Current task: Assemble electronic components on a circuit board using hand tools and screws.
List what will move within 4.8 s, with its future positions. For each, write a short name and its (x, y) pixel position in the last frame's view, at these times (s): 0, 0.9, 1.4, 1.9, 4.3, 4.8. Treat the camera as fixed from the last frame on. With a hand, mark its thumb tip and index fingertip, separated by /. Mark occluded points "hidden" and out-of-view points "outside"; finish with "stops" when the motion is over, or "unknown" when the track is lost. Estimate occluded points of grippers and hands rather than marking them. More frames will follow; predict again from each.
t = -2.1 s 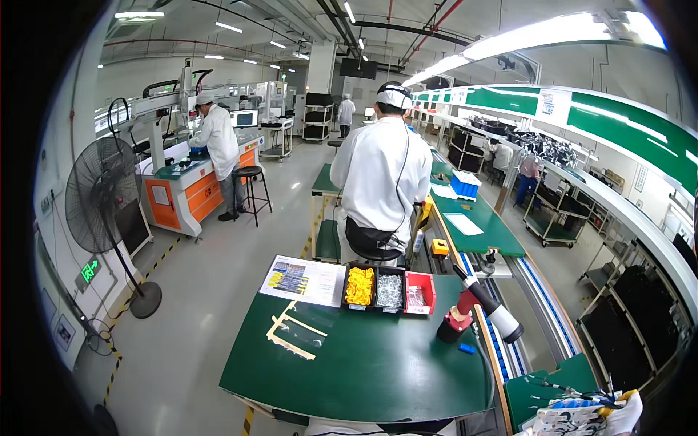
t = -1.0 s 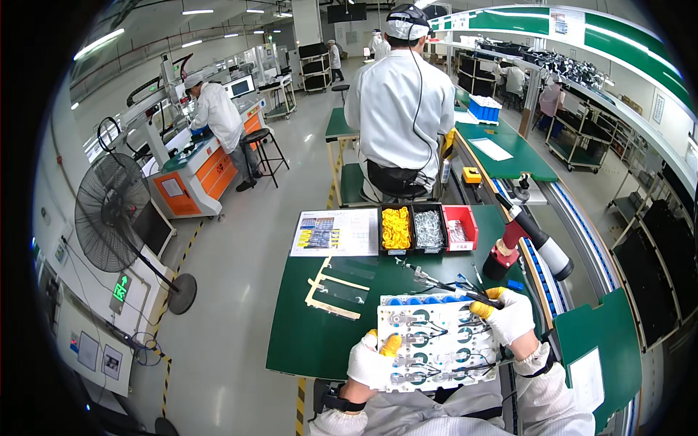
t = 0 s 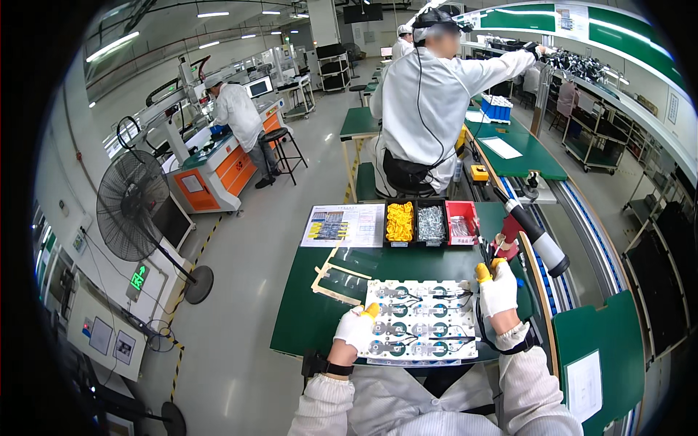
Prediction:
battery module with white circuit board: (420, 319) (421, 323) (420, 329) (429, 329) (433, 308) (433, 308)
black wire harness with white tags: (486, 262) hidden hidden hidden (352, 312) (352, 312)
left hand: (371, 315)/(375, 310) (381, 368)/(366, 341) (375, 357)/(397, 345) (409, 358)/(402, 335) (438, 375)/(460, 372) (315, 311)/(296, 296)
right hand: (480, 267)/(486, 266) (479, 334)/(485, 294) (467, 334)/(449, 299) (467, 337)/(467, 300) (384, 264)/(399, 262) (439, 332)/(444, 321)

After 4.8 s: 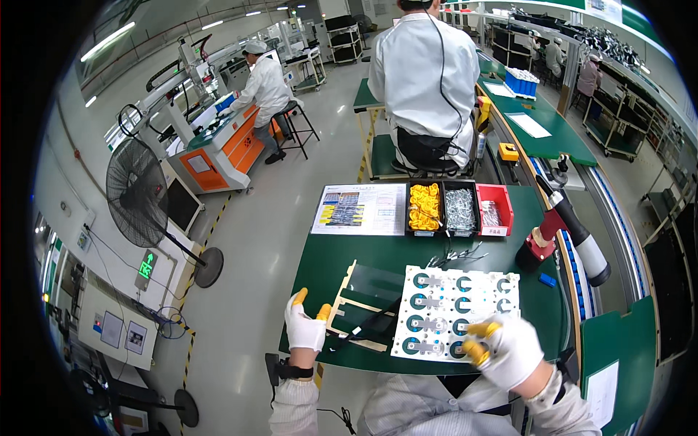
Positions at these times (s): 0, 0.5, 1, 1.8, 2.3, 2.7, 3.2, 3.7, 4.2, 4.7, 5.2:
clear plastic template with tape strips: (365, 307) (328, 298) (313, 293) (453, 317) (453, 312) (457, 317) (465, 299) (453, 305) stops
small blue stamp: (548, 280) (548, 280) (548, 280) (548, 280) (548, 280) (548, 280) (548, 280) (533, 284) (578, 341) (608, 388) (547, 384)
white paper form in clear sleeve: (602, 393) (602, 393) (602, 393) (602, 393) (602, 393) (602, 393) (602, 393) (602, 393) (599, 396) (608, 371) (613, 370)
left hand: (326, 311)/(305, 295) (308, 315)/(288, 307) (284, 320)/(281, 308) (401, 297)/(391, 264) (396, 321)/(385, 294) (418, 299)/(413, 268) (469, 357)/(476, 342) (473, 356)/(488, 345) (478, 357)/(492, 350) (512, 410)/(526, 401) (528, 400)/(536, 378)
right hand: (466, 346)/(473, 333) (435, 370)/(450, 366) (457, 363)/(468, 343) (499, 296)/(508, 274) (500, 288)/(504, 271) (488, 293)/(491, 266) (542, 296)/(547, 287) (538, 290)/(541, 289) (605, 395)/(612, 392) (594, 397)/(607, 370) (547, 385)/(549, 369)

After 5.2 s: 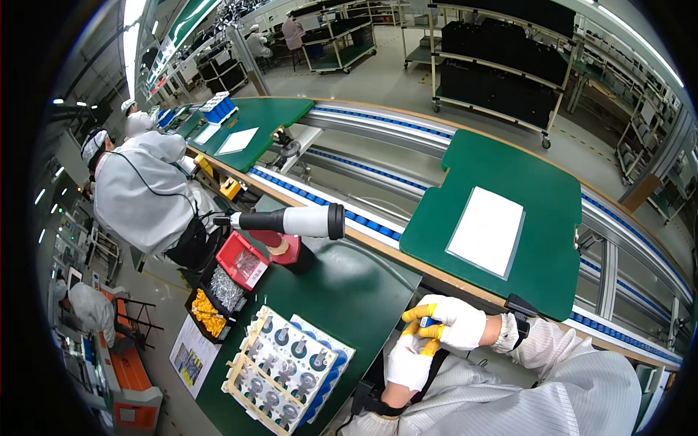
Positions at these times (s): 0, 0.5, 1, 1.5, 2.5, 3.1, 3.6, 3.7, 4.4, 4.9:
small blue stamp: (429, 323) (422, 338) (476, 259) (505, 225) (397, 341) (372, 308) hidden hidden hidden hidden
black wire harness with white tags: hidden hidden hidden hidden outside outside outside outside (237, 419) (227, 406)
left hand: (437, 341)/(423, 318) (431, 342)/(424, 330) (429, 341)/(421, 337) (434, 351)/(425, 345) (410, 343)/(405, 340) (388, 342)/(382, 330) (284, 434)/(292, 429) (280, 422)/(273, 416) (272, 385)/(272, 386) (250, 407)/(243, 411)
right hand: (427, 327)/(410, 317) (425, 347)/(416, 332) (471, 256)/(467, 248) (503, 223)/(502, 216) (401, 335)/(395, 324) (376, 306)/(369, 291) (360, 287)/(351, 272) (358, 289)/(348, 273) (358, 282)/(352, 264) (366, 265)/(355, 253)

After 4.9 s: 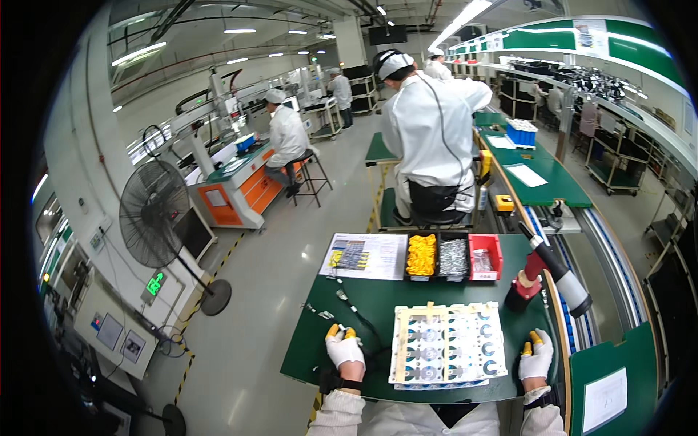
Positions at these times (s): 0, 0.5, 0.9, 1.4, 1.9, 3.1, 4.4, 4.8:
black wire harness with white tags: (354, 314) (360, 321) (374, 351) (377, 364) (390, 361) (384, 337) (393, 333) (383, 337)
left hand: (350, 329)/(338, 323) (368, 334)/(363, 323) (376, 350)/(373, 339) (382, 352)/(382, 342) (389, 368)/(388, 355) (386, 345)/(386, 337) (388, 350)/(388, 339) (372, 336)/(374, 331)
right hand: (533, 346)/(538, 332) (515, 348)/(513, 336) (415, 380)/(414, 347) (412, 406)/(391, 397) (444, 348)/(437, 346) (396, 335)/(388, 327) (398, 332)/(392, 329) (395, 343)/(382, 334)

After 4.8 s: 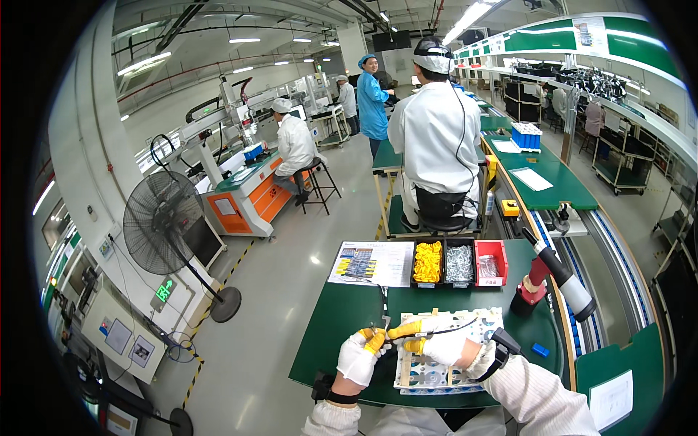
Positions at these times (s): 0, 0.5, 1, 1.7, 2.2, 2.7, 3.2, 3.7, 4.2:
black wire harness with white tags: (393, 339) (400, 357) (406, 360) (405, 357) (411, 357) (396, 353) (404, 351) (434, 357) (435, 353)
left hand: (383, 339)/(385, 334) (383, 352)/(380, 346) (380, 353)/(385, 355) (377, 353)/(376, 352) (394, 346)/(390, 339) (461, 353)/(464, 336) (461, 364)/(464, 356) (437, 359)/(438, 353) (428, 355)/(428, 350)
right hand: (405, 346)/(393, 337) (443, 364)/(441, 354) (470, 365)/(472, 358) (477, 360)/(475, 353) (488, 358)/(485, 358) (489, 359)/(486, 352) (476, 361)/(479, 357) (472, 358)/(489, 319) (462, 350)/(459, 338)

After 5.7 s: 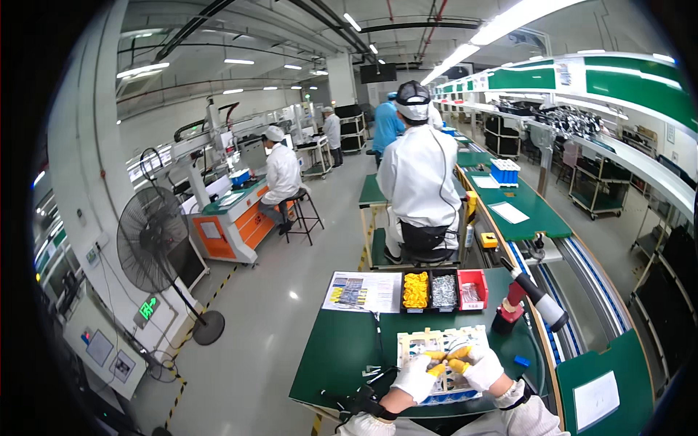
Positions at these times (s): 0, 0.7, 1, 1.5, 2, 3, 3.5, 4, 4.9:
left hand: (440, 368)/(438, 360) (458, 362)/(453, 358) (459, 365)/(453, 360) (451, 373)/(448, 366) (440, 370)/(436, 366) (431, 371)/(427, 368) (445, 368)/(443, 363) (455, 363)/(450, 360) (450, 369)/(447, 364)
right hand: (450, 364)/(448, 359) (477, 362)/(474, 360) (471, 367)/(470, 366) (463, 373)/(459, 367) (449, 376)/(445, 370) (449, 381)/(444, 375) (456, 378)/(455, 369) (472, 364)/(474, 363) (463, 372)/(459, 367)

